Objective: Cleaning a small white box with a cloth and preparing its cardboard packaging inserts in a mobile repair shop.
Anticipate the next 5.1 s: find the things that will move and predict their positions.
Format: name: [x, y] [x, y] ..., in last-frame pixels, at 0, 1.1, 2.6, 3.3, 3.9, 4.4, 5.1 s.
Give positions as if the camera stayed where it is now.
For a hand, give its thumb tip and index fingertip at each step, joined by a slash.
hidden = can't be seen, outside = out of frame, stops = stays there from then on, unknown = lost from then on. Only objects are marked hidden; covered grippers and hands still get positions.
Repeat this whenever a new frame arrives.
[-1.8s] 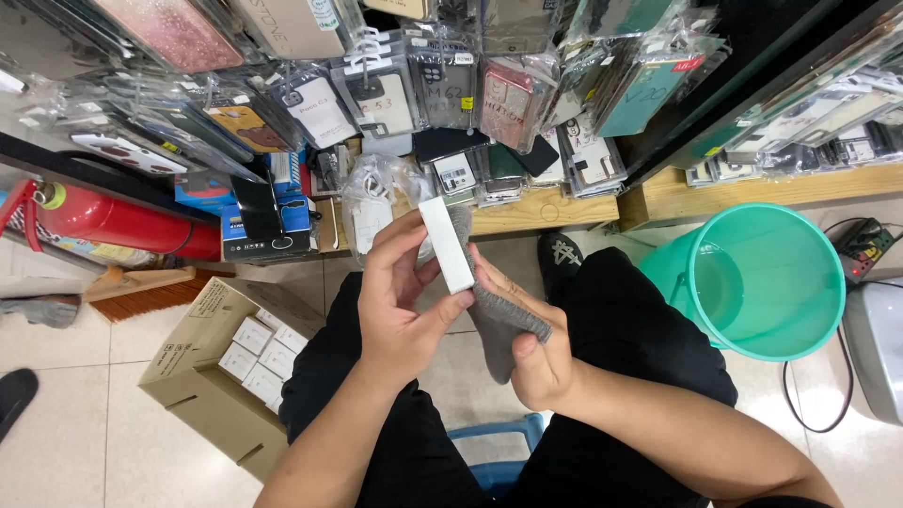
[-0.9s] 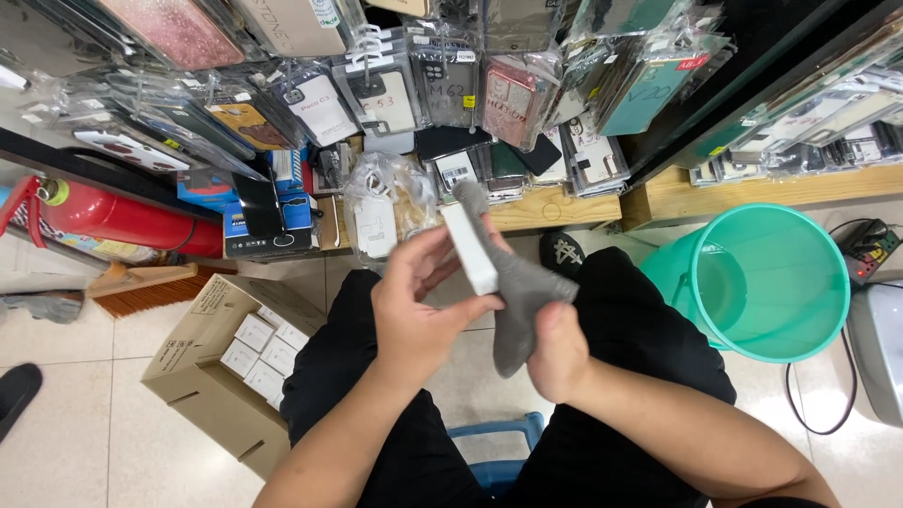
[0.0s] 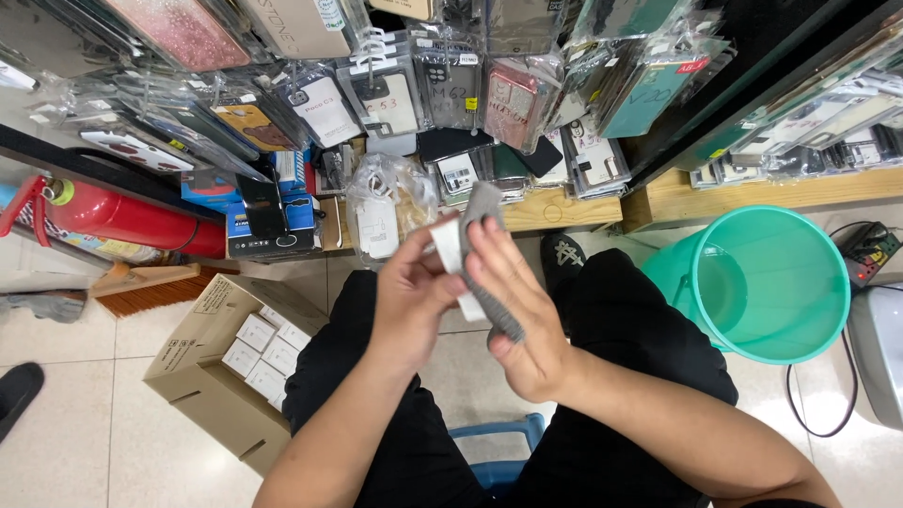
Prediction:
small white box: [451, 254] [418, 245] [442, 244] [424, 237] [447, 247] [432, 236] [365, 241]
gray cloth: [488, 268] [447, 287] [512, 274] [507, 284] [516, 274] [508, 277] [465, 320]
left hand: [465, 278]/[454, 221] [409, 236]/[409, 230] [454, 248]/[434, 231] [429, 238]/[411, 224] [456, 248]/[436, 237] [417, 262]/[404, 193] [295, 249]/[321, 189]
right hand: [499, 342]/[465, 258] [463, 380]/[434, 304] [528, 236]/[482, 244] [529, 258]/[488, 282] [526, 271]/[492, 317] [538, 266]/[504, 315] [482, 275]/[452, 305]

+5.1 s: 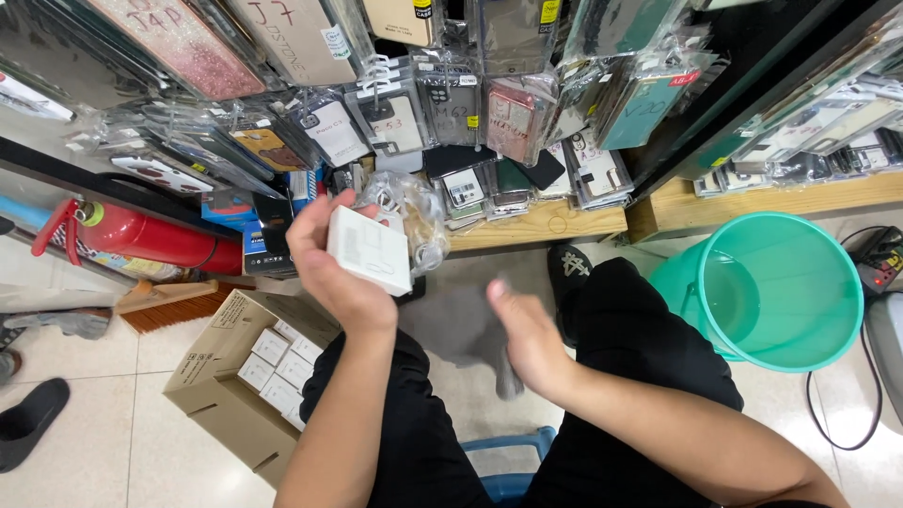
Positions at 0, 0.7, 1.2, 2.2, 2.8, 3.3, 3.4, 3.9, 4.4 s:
small white box: [370, 250] [398, 271] [417, 285] [460, 256] [482, 258] [396, 217] [366, 228] [359, 228] [342, 284]
gray cloth: [466, 325] [444, 276] [448, 265] [499, 263] [509, 264] [463, 290] [463, 284] [446, 102] [461, 103]
left hand: [304, 258]/[329, 203] [399, 245]/[438, 259] [376, 252]/[437, 249] [484, 287]/[435, 221] [518, 297]/[463, 229] [428, 239]/[369, 201] [383, 229]/[327, 203] [336, 217]/[325, 194] [362, 273]/[306, 247]
right hand: [480, 281]/[454, 311] [431, 378]/[415, 292] [437, 357]/[427, 277] [533, 230]/[476, 229] [540, 239]/[479, 252] [489, 245]/[476, 259] [500, 233]/[482, 248] [471, 66]/[471, 76] [477, 181]/[469, 183]

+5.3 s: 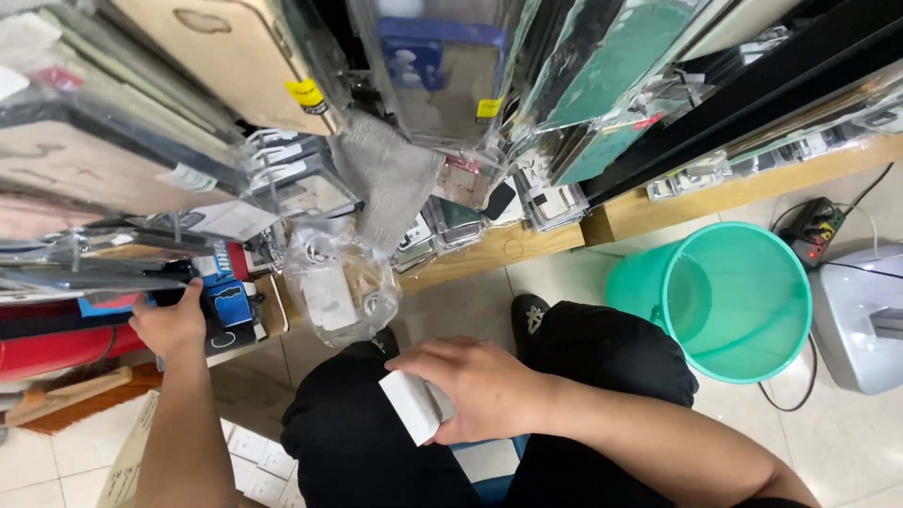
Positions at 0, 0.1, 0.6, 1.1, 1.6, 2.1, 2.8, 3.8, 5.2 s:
small white box: [415, 405] [419, 385] [432, 336] outside outside [215, 407] [196, 420] hidden hidden
left hand: [196, 280]/[143, 298] [198, 277]/[143, 289] [210, 283]/[138, 294] outside outside [232, 395]/[201, 422] [212, 430]/[184, 435] [350, 297]/[314, 297] [318, 254]/[309, 257]
right hand: [423, 440]/[392, 367] [430, 422]/[400, 349] [433, 392]/[417, 306] outside/[245, 503] outside outside/[425, 496] outside outside/[477, 491] outside/[471, 495]

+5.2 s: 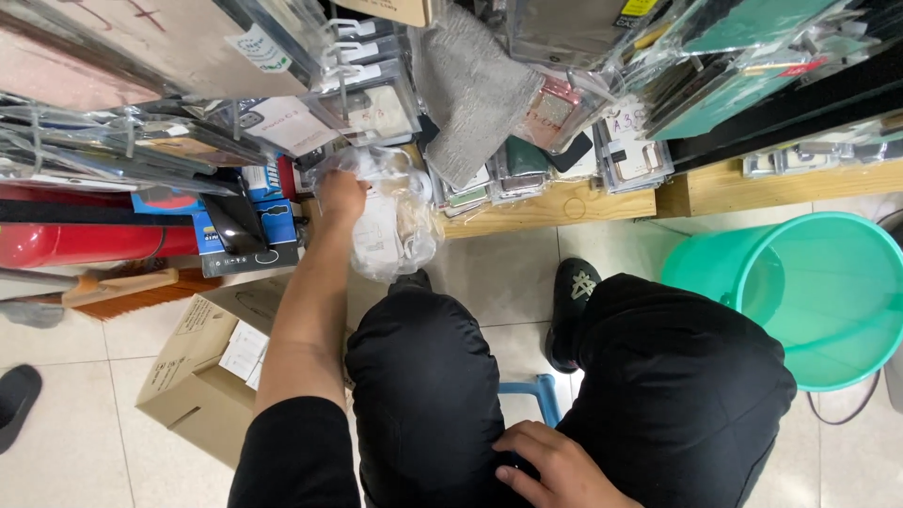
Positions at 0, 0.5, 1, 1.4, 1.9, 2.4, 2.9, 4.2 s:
coiled white cable: hidden [364, 183] [416, 267] [476, 240] [403, 214] hidden hidden hidden
flat white cardboard packaging blank: hidden hidden hidden [378, 233] [372, 221] [371, 220] [368, 227] [511, 293]
clear plastic bag of cables and packaging: [384, 214] [378, 233] [378, 233] [380, 215] [381, 205] [380, 211] [383, 212] [350, 286]
left hand: [364, 182]/[353, 183] [363, 195]/[358, 210] [395, 279]/[410, 271] [372, 234]/[367, 228] [397, 246]/[354, 220] [388, 241]/[350, 208] [380, 239]/[344, 212] [518, 366]/[508, 247]
right hand: [497, 472]/[493, 448] [498, 480]/[491, 453] [453, 324]/[457, 230] [492, 249]/[501, 241] [386, 217]/[403, 229] [409, 226]/[417, 217] [465, 292]/[461, 277] [541, 283]/[550, 232]

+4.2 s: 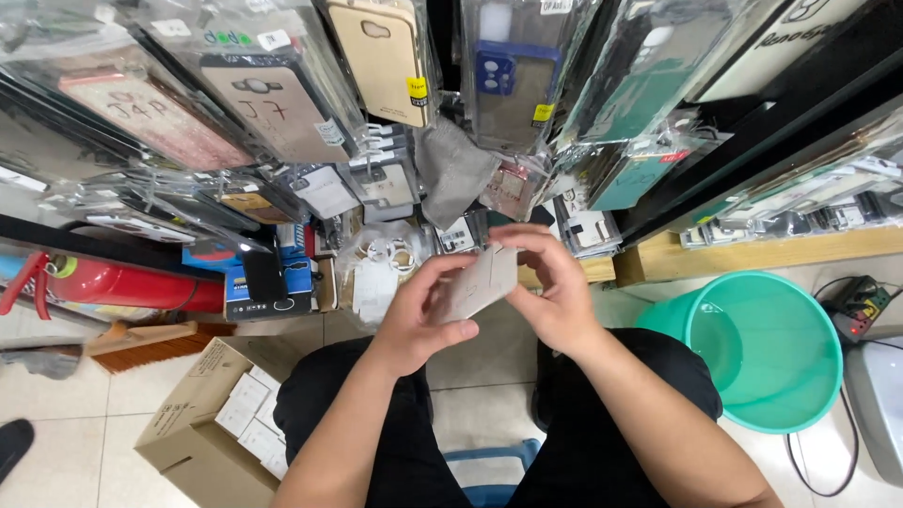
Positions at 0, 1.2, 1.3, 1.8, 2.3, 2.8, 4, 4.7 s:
flat white cardboard packaging blank: [477, 284] [455, 291] [456, 290] [465, 306] [469, 298] [457, 280] [465, 284] [468, 306]
left hand: [482, 333]/[476, 257] [467, 334]/[482, 273] [462, 329]/[487, 277] [476, 343]/[465, 262] [476, 346]/[457, 258] [477, 333]/[437, 241] [450, 283]/[449, 291] [447, 274]/[448, 309]
right hand: [497, 276]/[499, 236] [462, 332]/[454, 278] [463, 327]/[458, 282] [466, 332]/[483, 333] [472, 321]/[493, 331] [474, 322]/[487, 249] [477, 286]/[485, 289] [495, 270]/[493, 298]

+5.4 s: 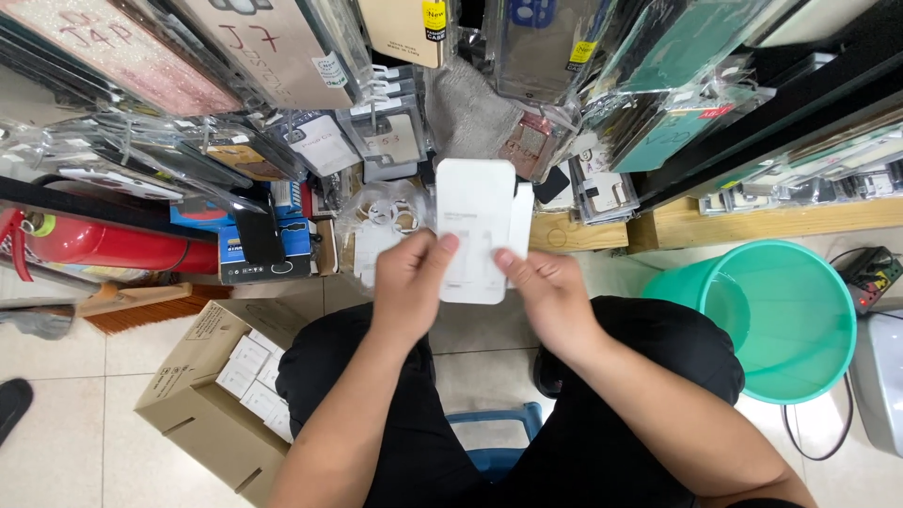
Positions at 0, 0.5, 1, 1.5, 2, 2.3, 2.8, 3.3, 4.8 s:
flat white cardboard packaging blank: [478, 230] [482, 223] [485, 271] [459, 267] [472, 232] [474, 217] [481, 248] [453, 245] [489, 239]
left hand: [455, 236]/[438, 277] [467, 256]/[445, 281] [471, 247]/[471, 266] [437, 226]/[433, 265] [460, 239]/[457, 245] [486, 242]/[448, 191] [476, 249]/[473, 242] [421, 221]/[430, 250] [448, 241]/[455, 260]
right hand: [491, 241]/[485, 283] [496, 242]/[512, 285] [503, 255]/[502, 270] [483, 269]/[486, 299] [508, 244]/[531, 290] [490, 251]/[495, 257] [503, 246]/[500, 251] [469, 268]/[461, 299] [503, 249]/[502, 265]

